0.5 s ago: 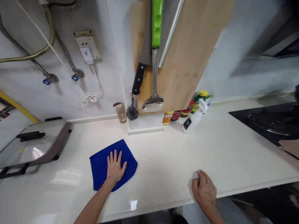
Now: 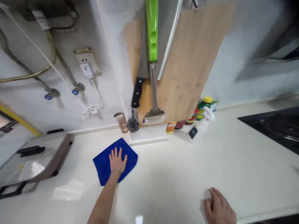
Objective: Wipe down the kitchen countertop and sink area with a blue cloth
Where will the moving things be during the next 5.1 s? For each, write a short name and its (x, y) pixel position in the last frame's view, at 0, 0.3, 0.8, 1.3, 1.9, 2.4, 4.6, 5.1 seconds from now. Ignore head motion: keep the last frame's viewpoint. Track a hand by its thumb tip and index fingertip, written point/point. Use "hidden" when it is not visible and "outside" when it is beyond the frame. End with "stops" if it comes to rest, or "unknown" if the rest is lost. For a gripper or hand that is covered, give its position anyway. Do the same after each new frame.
blue cleaning cloth: (115, 161) (111, 151) (118, 153) (151, 178) (175, 167) (175, 161) (221, 143) (231, 155)
left hand: (125, 156)/(120, 149) (123, 143)/(117, 139) (126, 152)/(120, 147) (162, 186)/(158, 170) (186, 168)/(184, 155) (187, 162)/(183, 150) unknown
right hand: (209, 199)/(209, 190) (210, 196)/(209, 186) (211, 197)/(209, 184) (211, 197)/(209, 185) (209, 196)/(208, 185) (207, 194)/(207, 184) (205, 134)/(206, 129) (217, 148)/(218, 141)

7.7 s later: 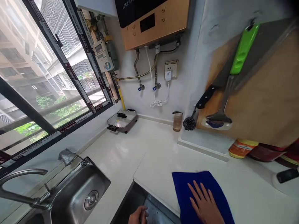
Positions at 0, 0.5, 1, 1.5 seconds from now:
blue cleaning cloth: (201, 198) (207, 200) (157, 168) (157, 169)
right hand: (191, 199)/(188, 185) (191, 197)/(192, 184) (153, 166)/(153, 157) (171, 177)/(172, 179)

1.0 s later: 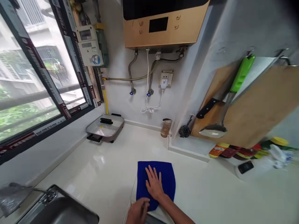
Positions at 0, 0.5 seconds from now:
right hand: (151, 182)/(149, 170) (172, 192)/(173, 193)

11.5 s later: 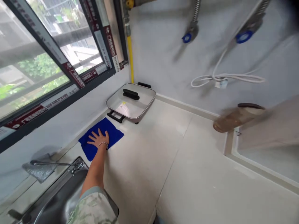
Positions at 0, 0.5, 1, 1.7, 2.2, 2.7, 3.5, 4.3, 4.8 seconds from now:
blue cleaning cloth: (100, 138) (130, 142) (188, 186) (174, 207) outside outside (137, 215) outside outside
left hand: (106, 130)/(99, 129) (138, 138)/(130, 132) (206, 196)/(198, 172) (183, 211)/(181, 190) outside outside (142, 217)/(147, 198) outside outside

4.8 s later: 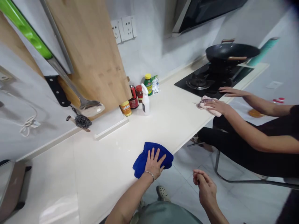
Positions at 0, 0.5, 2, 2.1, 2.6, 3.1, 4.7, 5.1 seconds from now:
blue cleaning cloth: (152, 160) (158, 153) (135, 166) (137, 164) (135, 164) (145, 160) (150, 121) (145, 131)
left hand: (165, 167)/(167, 154) (171, 163)/(170, 150) (125, 174)/(126, 163) (114, 172)/(113, 162) (106, 170)/(102, 161) (106, 168)/(102, 161) stops
right hand: (197, 173)/(195, 172) (183, 171)/(181, 170) (140, 160)/(135, 152) (140, 159)/(136, 151) (130, 163)/(129, 154) (144, 159)/(140, 151) (144, 119)/(144, 113) (138, 130)/(138, 123)

